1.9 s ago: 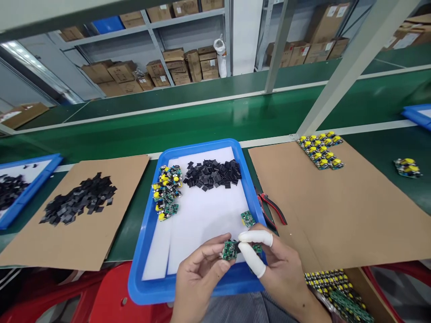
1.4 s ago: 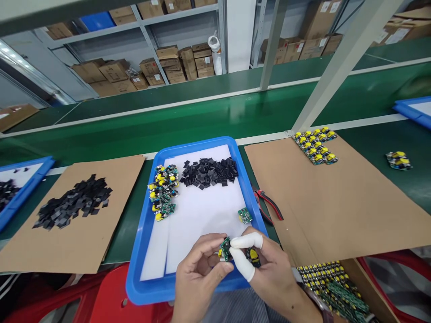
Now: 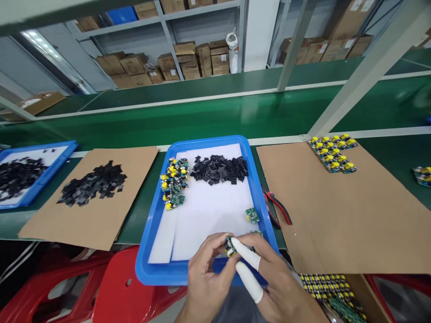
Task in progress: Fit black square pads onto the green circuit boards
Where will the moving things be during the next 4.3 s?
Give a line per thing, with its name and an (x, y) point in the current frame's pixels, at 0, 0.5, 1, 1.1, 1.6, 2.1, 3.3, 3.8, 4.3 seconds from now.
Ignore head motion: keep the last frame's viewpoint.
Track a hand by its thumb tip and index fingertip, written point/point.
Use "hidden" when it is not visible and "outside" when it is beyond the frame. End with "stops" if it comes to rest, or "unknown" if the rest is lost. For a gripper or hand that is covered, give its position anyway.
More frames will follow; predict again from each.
green circuit board with yellow part: (230, 246) (162, 183) hidden hidden hidden hidden hidden hidden hidden
green circuit board with yellow part: (257, 257) (257, 257) (253, 258) (247, 258) (232, 252) (232, 252) (234, 240) (231, 239) (227, 238)
black square pad: hidden hidden hidden hidden (217, 219) (230, 242) (245, 235) (245, 237) (245, 240)
left hand: (236, 255)/(233, 238) (164, 199)/(166, 187) (254, 265)/(254, 257) (246, 263)/(246, 256) (214, 238)/(220, 230) (229, 244)/(229, 261) (232, 242)/(232, 232) unknown
right hand: (247, 269)/(229, 247) (274, 252)/(268, 233) (250, 192)/(242, 196) (242, 186)/(237, 192) (237, 227)/(226, 231) (236, 252)/(227, 239) (250, 236)/(244, 232) unknown

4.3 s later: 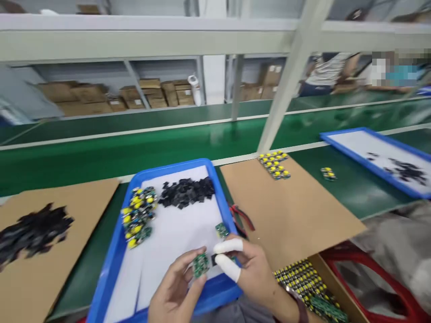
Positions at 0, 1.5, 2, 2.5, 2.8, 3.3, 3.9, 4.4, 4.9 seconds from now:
green circuit board with yellow part: (200, 265) (207, 274) (205, 270) (203, 273) (203, 273) hidden hidden hidden hidden
green circuit board with yellow part: (230, 259) (230, 259) (230, 259) (230, 259) (230, 259) (230, 259) (230, 259) (214, 268) (216, 273)
black square pad: (214, 259) (209, 267) (209, 270) hidden hidden hidden hidden hidden hidden
left hand: (202, 275)/(197, 258) (207, 281)/(210, 265) (207, 281)/(204, 259) (206, 284)/(202, 261) (206, 282)/(203, 259) (135, 229)/(134, 213) (226, 273)/(230, 258) (209, 278)/(216, 264) (209, 281)/(216, 269)
right hand: (216, 262)/(212, 256) (217, 270)/(212, 274) (217, 278)/(212, 256) (215, 287)/(201, 275) (217, 286)/(201, 279) (228, 276)/(217, 264) (246, 238)/(235, 226) (219, 206)/(212, 213) (216, 207)/(211, 214)

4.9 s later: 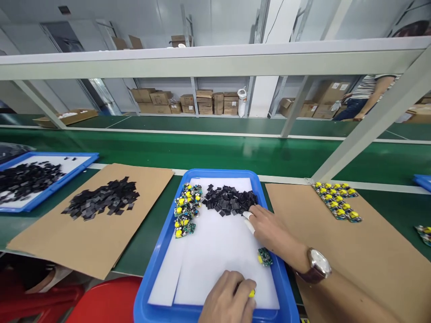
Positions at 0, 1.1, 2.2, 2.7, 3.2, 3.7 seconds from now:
green circuit board with yellow part: (251, 293) hidden hidden (247, 270) (251, 278) (250, 281)
black square pad: hidden (239, 267) (261, 277) (275, 277) (262, 282) (259, 282)
left hand: (245, 298)/(255, 290) (237, 267)/(241, 262) (253, 280)/(252, 262) (248, 281)/(252, 258) (252, 292)/(246, 267) (257, 299)/(250, 273)
right hand: (260, 222)/(252, 227) (259, 279)/(248, 261) (268, 285)/(260, 274) (283, 285)/(279, 278) (268, 283)/(267, 280) (263, 289)/(264, 281)

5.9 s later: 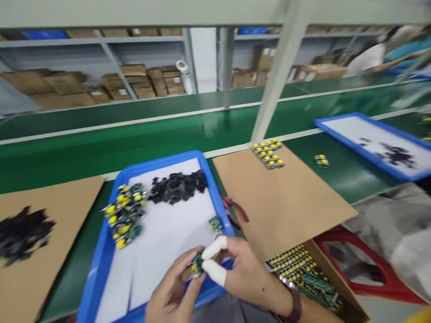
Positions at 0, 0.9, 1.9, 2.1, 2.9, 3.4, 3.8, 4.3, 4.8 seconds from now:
green circuit board with yellow part: (197, 265) (194, 267) (188, 270) (192, 272) (129, 249) hidden hidden hidden hidden
green circuit board with yellow part: (215, 223) (215, 223) (215, 223) (215, 223) (215, 223) (215, 223) (215, 223) (192, 259) (198, 272)
right hand: (205, 267)/(200, 263) (202, 272)/(197, 260) (203, 284)/(185, 282) (203, 283)/(189, 279) (214, 269)/(202, 262) (209, 274)/(197, 277) (223, 240)/(211, 233) (203, 201)/(195, 207) (204, 202)/(195, 209)

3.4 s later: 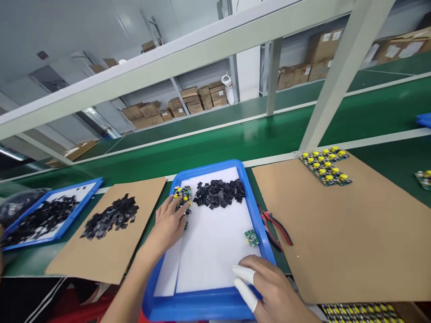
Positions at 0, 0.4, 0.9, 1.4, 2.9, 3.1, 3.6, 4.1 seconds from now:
green circuit board with yellow part: (251, 238) (251, 238) (229, 260) (233, 274) (225, 263) (230, 264) (230, 268) (234, 268)
left hand: (182, 214)/(190, 204) (232, 254)/(244, 235) (226, 273)/(242, 264) (236, 280)/(241, 264) (229, 277)/(223, 260) (230, 276)/(227, 259) (232, 279)/(236, 255) (236, 281)/(237, 263)
right hand: (244, 280)/(233, 278) (261, 252)/(249, 241) (242, 206)/(234, 210) (243, 208)/(234, 212) (242, 266)/(233, 260) (245, 265)/(238, 263) (246, 271)/(237, 268) (247, 271)/(240, 270)

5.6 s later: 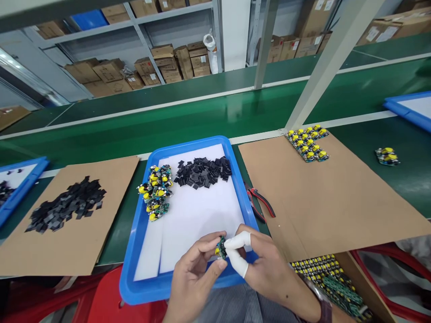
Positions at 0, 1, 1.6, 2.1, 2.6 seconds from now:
left hand: (223, 262)/(222, 245) (225, 261)/(223, 244) (218, 253)/(217, 235) (221, 258)/(219, 241) (222, 260)/(219, 243)
right hand: (233, 251)/(228, 257) (233, 253)/(224, 255) (229, 250)/(224, 236) (240, 268)/(218, 263) (241, 272)/(218, 268)

